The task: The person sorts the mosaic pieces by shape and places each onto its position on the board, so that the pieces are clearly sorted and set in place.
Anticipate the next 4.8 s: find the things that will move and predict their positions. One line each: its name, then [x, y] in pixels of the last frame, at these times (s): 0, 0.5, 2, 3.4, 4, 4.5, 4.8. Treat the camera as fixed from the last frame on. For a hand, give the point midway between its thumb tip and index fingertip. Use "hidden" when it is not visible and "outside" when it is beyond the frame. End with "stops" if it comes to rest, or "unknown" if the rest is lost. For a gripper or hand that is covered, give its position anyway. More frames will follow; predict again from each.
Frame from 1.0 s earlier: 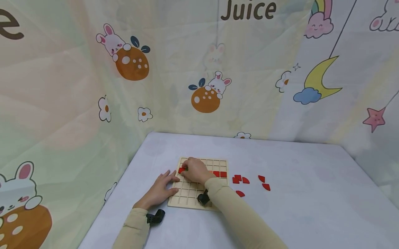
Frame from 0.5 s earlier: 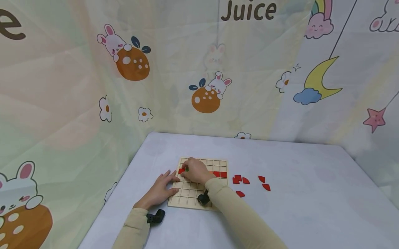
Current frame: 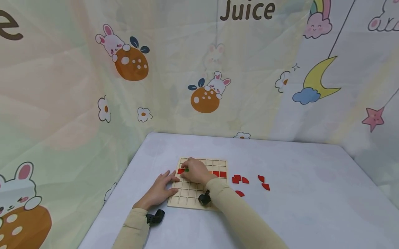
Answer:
right hand: [181, 173] [189, 171] [221, 176] [241, 177] [239, 179] stops

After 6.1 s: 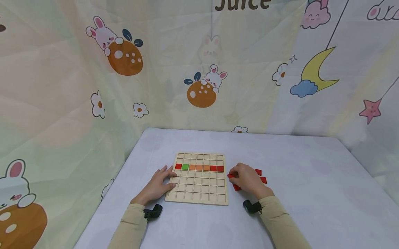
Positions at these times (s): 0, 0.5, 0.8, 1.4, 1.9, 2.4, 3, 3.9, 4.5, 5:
red quarter-circle tile: [230, 176] [229, 173] [227, 174] [222, 173] stops
right hand: [231, 179] [229, 175] [227, 177] [223, 176] [222, 177] [222, 176] [224, 175] [244, 166] [262, 163] [263, 170]

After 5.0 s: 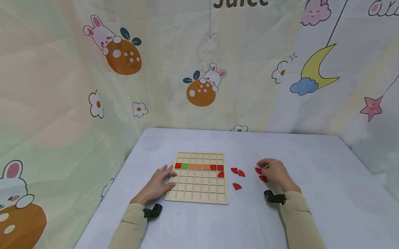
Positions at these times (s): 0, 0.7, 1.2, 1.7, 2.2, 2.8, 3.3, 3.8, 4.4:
red quarter-circle tile: [258, 170] [255, 170] [254, 170] [254, 169] [251, 168] [239, 167] [233, 165] [224, 164] [219, 167]
right hand: [263, 169] [257, 171] [257, 171] [257, 171] [254, 170] [241, 169] [235, 168] [226, 166] [219, 170]

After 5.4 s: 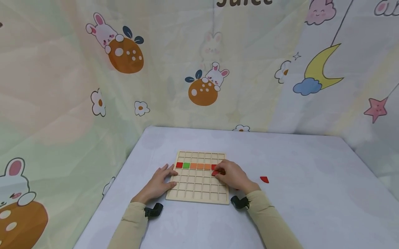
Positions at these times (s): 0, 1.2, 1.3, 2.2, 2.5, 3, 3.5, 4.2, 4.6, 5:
red quarter-circle tile: [235, 170] [235, 170] [235, 170] [236, 169] [236, 170] [236, 170] [234, 170] [233, 169] [232, 168] [226, 167]
right hand: [216, 175] [230, 165] [232, 164] [237, 171] [237, 172] [236, 172] [236, 172] [235, 171] [233, 170] [226, 170]

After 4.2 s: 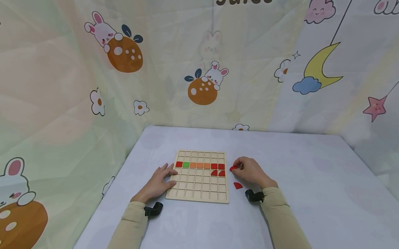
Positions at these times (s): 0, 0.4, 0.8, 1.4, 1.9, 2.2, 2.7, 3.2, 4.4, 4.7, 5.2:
red quarter-circle tile: [233, 168] [231, 167] [226, 166] [217, 167] [212, 168] [209, 169] [207, 169] [207, 171] stops
right hand: [235, 170] [233, 169] [226, 169] [216, 171] [211, 171] [209, 172] [207, 172] [208, 173] [216, 168] [224, 166] [237, 167]

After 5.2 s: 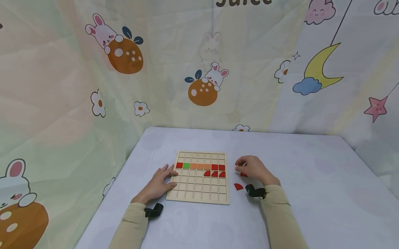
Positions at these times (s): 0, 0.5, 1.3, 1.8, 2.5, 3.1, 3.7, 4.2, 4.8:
red quarter-circle tile: [243, 175] [243, 173] [242, 173] [239, 169] [240, 168] [237, 165] [225, 167] [218, 167] [210, 170]
right hand: [237, 168] [246, 173] [244, 176] [241, 172] [243, 170] [240, 167] [226, 168] [218, 170] [212, 172]

